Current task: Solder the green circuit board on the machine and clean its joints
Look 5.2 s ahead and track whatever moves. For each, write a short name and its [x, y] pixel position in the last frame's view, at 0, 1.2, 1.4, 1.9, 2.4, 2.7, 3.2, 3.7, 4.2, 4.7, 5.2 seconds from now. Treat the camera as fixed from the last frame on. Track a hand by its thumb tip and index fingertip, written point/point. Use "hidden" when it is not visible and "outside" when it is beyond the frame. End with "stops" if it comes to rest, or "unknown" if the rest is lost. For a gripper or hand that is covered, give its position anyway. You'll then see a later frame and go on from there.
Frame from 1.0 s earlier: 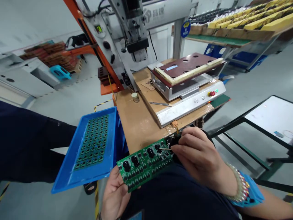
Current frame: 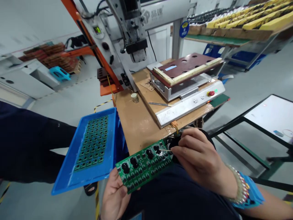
green circuit board with black components: [144, 166] [144, 166] [145, 167] [160, 161] [150, 166] [147, 167] [145, 167] stops
left hand: [126, 184]/[121, 164] [126, 185]/[120, 165] [125, 186]/[120, 164] [135, 190]/[132, 163] [131, 190]/[122, 168] [126, 184]/[122, 164] [125, 185]/[120, 164] [127, 185]/[121, 164] [126, 185]/[122, 165] stops

